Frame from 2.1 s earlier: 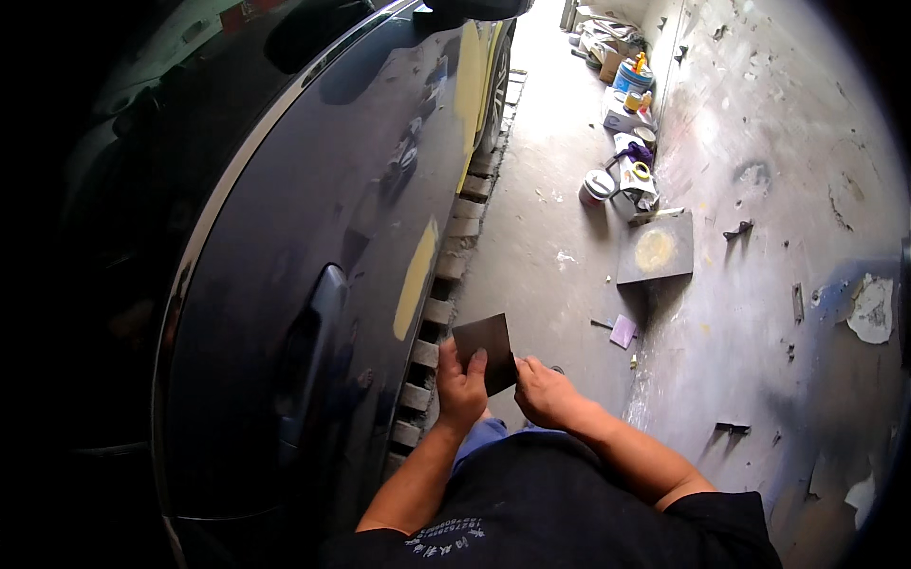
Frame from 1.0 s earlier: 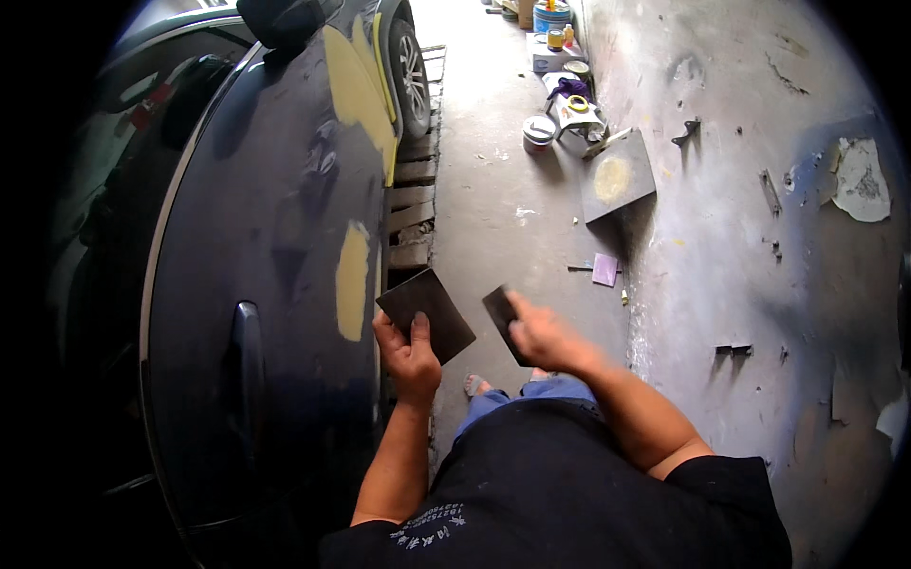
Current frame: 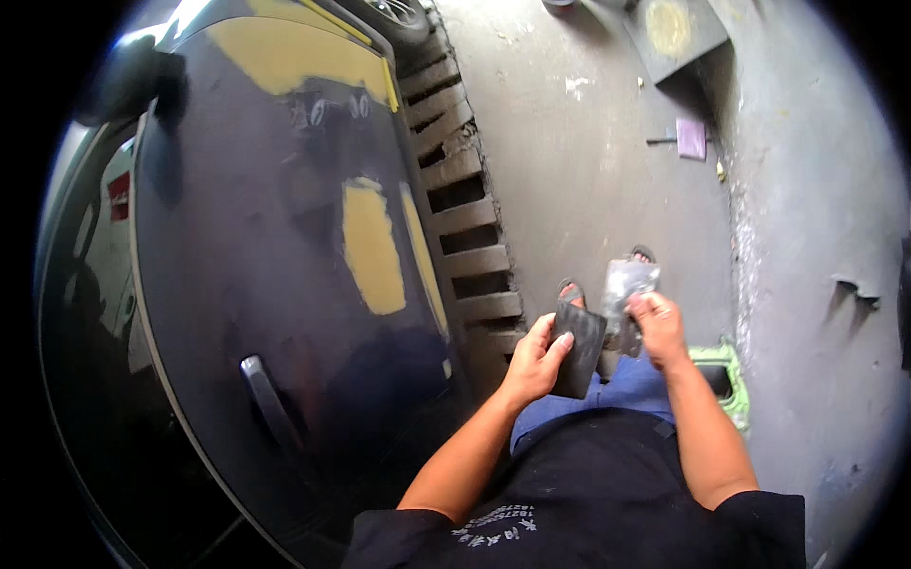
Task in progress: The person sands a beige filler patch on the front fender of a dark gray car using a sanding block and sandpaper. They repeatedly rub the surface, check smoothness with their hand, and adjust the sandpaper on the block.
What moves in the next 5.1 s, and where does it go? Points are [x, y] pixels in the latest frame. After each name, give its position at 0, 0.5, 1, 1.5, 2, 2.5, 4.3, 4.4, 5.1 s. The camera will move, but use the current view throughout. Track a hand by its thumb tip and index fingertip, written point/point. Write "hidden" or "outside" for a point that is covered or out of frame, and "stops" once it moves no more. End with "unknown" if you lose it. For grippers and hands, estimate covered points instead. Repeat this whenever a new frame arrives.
dark smooth metal scraper blade: [576, 350] [579, 328] [597, 334] [593, 331] [593, 331] [592, 325] [582, 322] stops
gray filler-stained scraper blade: [628, 303] [584, 340] [602, 343] [596, 339] [595, 339] [595, 333] [584, 331] stops
left hand: [570, 337]/[571, 319] [544, 337]/[542, 340] [562, 379]/[556, 360] [535, 388]/[532, 382] [374, 213]/[360, 179] [402, 319]/[392, 280] [398, 141]/[389, 143] [406, 142]/[396, 145] [449, 191]/[457, 193]
right hand: [630, 299]/[627, 313] [584, 336]/[598, 347] [603, 339]/[599, 341] [599, 334]/[594, 335] [599, 334]/[593, 335] [599, 329]/[594, 329] [588, 328]/[584, 329] stops

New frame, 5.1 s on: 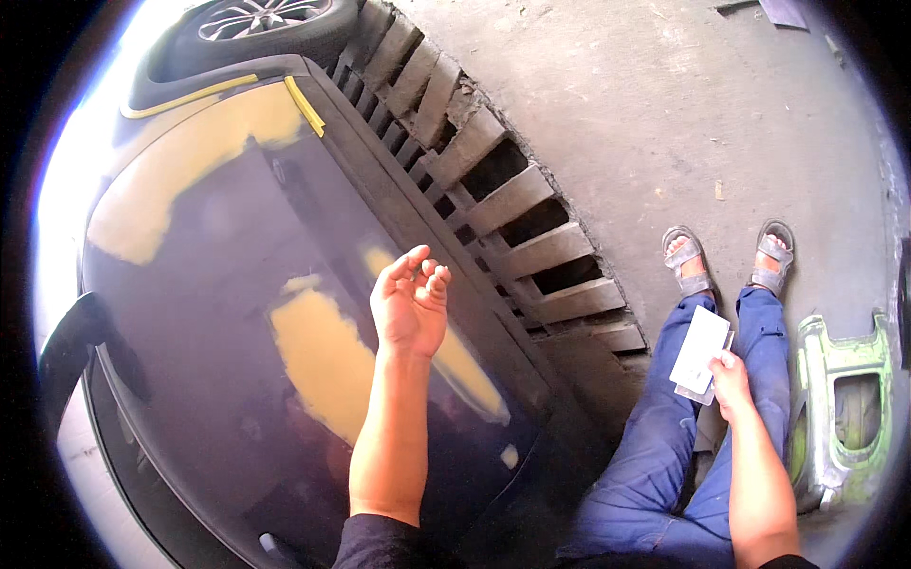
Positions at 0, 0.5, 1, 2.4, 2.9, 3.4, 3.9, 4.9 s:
dark smooth metal scraper blade: [700, 350] [696, 336] [745, 326] [718, 332] [718, 332] [720, 333] [721, 332] [725, 340]
gray filler-stained scraper blade: [703, 364] hidden hidden [718, 346] [719, 347] [721, 347] [722, 349] [726, 356]
left hand: [402, 258]/[422, 249] [692, 379]/[692, 363] [738, 449]/[739, 406] [398, 268]/[375, 228] [452, 339]/[432, 288] [470, 390]/[454, 337] [469, 401]/[457, 350] [522, 449]/[515, 405]
right hand: [710, 359]/[703, 358] [711, 349]/[703, 347] [758, 334]/[747, 330] [730, 341]/[721, 338] [728, 341]/[720, 338] [732, 342]/[723, 340] [731, 343]/[722, 341] [734, 351]/[727, 346]

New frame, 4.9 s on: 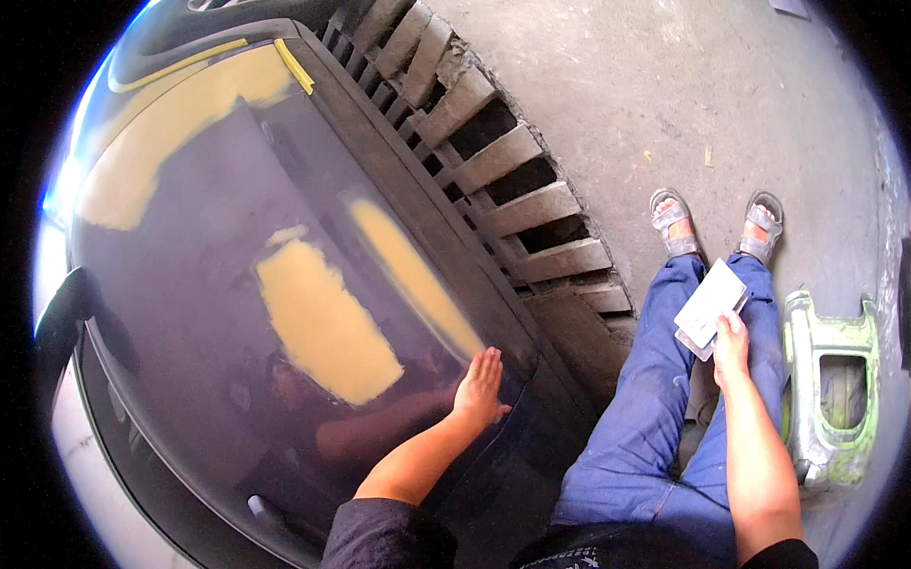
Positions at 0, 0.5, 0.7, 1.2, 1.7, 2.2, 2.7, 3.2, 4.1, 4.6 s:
dark smooth metal scraper blade: [710, 303] [710, 302] [708, 304] [709, 301] [719, 295] [714, 274] [714, 280] [721, 284] [718, 291] [733, 298]
gray filler-stained scraper blade: [712, 319] [711, 317] [709, 319] [711, 317] [720, 312] [715, 290] [715, 297] [722, 301] [719, 306] [734, 315]
left hand: [507, 406]/[499, 360] [502, 438]/[499, 393] [507, 434]/[503, 391] [502, 456]/[505, 414] [480, 384]/[473, 341] [405, 228]/[382, 189] [471, 389]/[458, 344] [487, 451]/[474, 412] [405, 248]/[372, 203] [494, 358]/[474, 311]
right hand: [719, 314]/[713, 310] [718, 312]/[712, 307] [717, 315]/[710, 313] [718, 313]/[712, 307] [728, 307]/[723, 303] [721, 286]/[717, 281] [722, 292]/[719, 289] [730, 296]/[725, 291] [726, 305]/[724, 296] [741, 312]/[737, 309]

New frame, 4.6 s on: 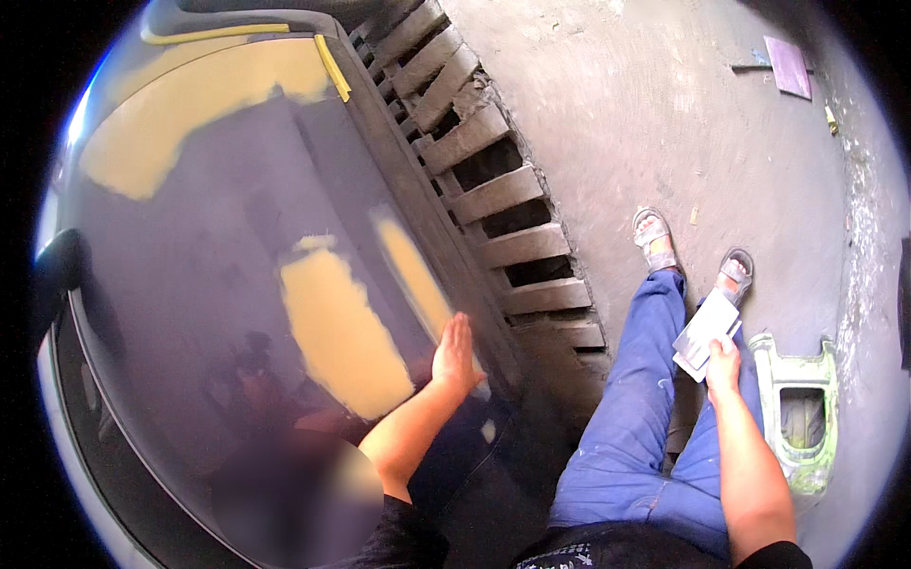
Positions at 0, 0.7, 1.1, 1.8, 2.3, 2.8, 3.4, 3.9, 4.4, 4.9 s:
dark smooth metal scraper blade: [706, 330] [725, 319] [704, 226] [660, 61] [642, 43] [631, 40] stops
gray filler-stained scraper blade: [706, 344] [729, 333] [714, 238] [673, 69] [654, 48] [643, 46] stops
left hand: [482, 372]/[468, 325] [492, 369]/[484, 367] [241, 172]/[242, 161] [165, 108]/[139, 109] [179, 95]/[150, 95] [190, 90]/[170, 81] [187, 86]/[160, 84] [193, 83]/[168, 77] [252, 73]/[234, 54] [259, 100]/[253, 73]
right hand: [713, 341]/[709, 339] [731, 326]/[729, 327] [716, 233]/[720, 243] [666, 57]/[674, 73] [650, 39]/[656, 52] [640, 36]/[643, 49] stops

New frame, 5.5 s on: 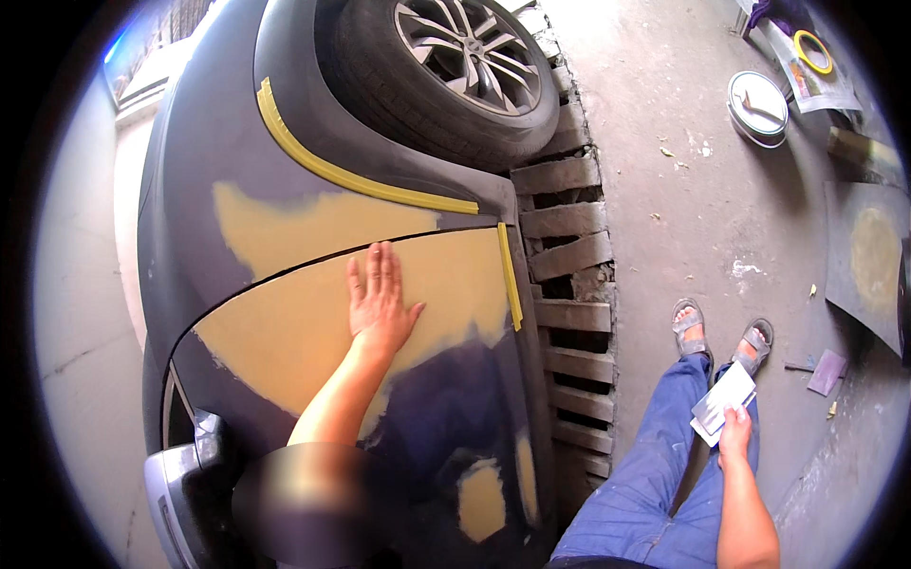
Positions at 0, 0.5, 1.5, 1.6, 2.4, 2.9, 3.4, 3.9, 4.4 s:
dark smooth metal scraper blade: [723, 400] [724, 400] [720, 407] [719, 406] [726, 408] [748, 398] [724, 388] [703, 324] [702, 217]
gray filler-stained scraper blade: [723, 411] [724, 413] [719, 419] [718, 419] [725, 420] [754, 412] [739, 396] [728, 322] [730, 126]
left hand: [420, 302]/[390, 253] [482, 357]/[473, 312] [497, 281]/[488, 236] [499, 283]/[491, 238] [509, 384]/[510, 339] [600, 466]/[598, 461] [648, 390]/[643, 394] [648, 307]/[650, 316] [665, 210]/[668, 213]
right hand: [729, 405]/[723, 404] [729, 408]/[725, 406] [724, 414]/[719, 410] [724, 414]/[720, 411] [729, 417]/[726, 414] [752, 412]/[762, 429] [735, 401]/[756, 406] [721, 337]/[744, 330] [707, 180]/[738, 182]

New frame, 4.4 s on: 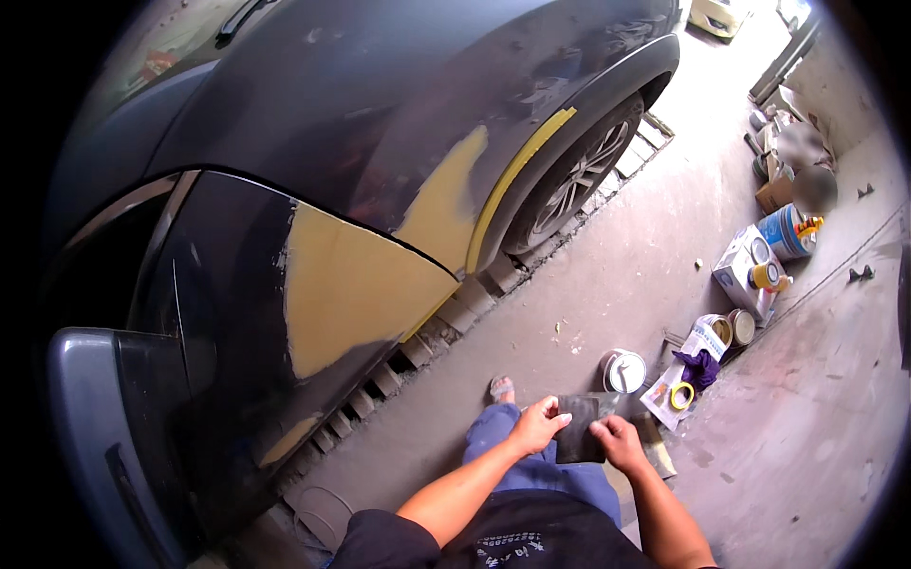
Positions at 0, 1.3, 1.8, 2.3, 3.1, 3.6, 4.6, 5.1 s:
dark smooth metal scraper blade: [578, 430] [657, 386] [620, 400] [605, 394] [626, 414] [623, 387] [684, 264] [663, 281]
gray filler-stained scraper blade: [615, 422] [681, 397] [713, 376] [639, 419] [666, 436] [702, 364] [734, 253] [701, 256]
left hand: [570, 415]/[567, 414] [656, 382]/[663, 351] [621, 395]/[597, 365] [613, 386]/[604, 368] [634, 406]/[633, 377] [624, 385]/[623, 361] [698, 244]/[694, 255] [696, 258]/[685, 268]
right hand: [593, 427]/[598, 432] [684, 389]/[675, 363] [719, 372]/[730, 339] [650, 442]/[647, 423] [666, 400]/[666, 402] [704, 359]/[709, 352] [740, 244]/[733, 260] [704, 263]/[699, 270]

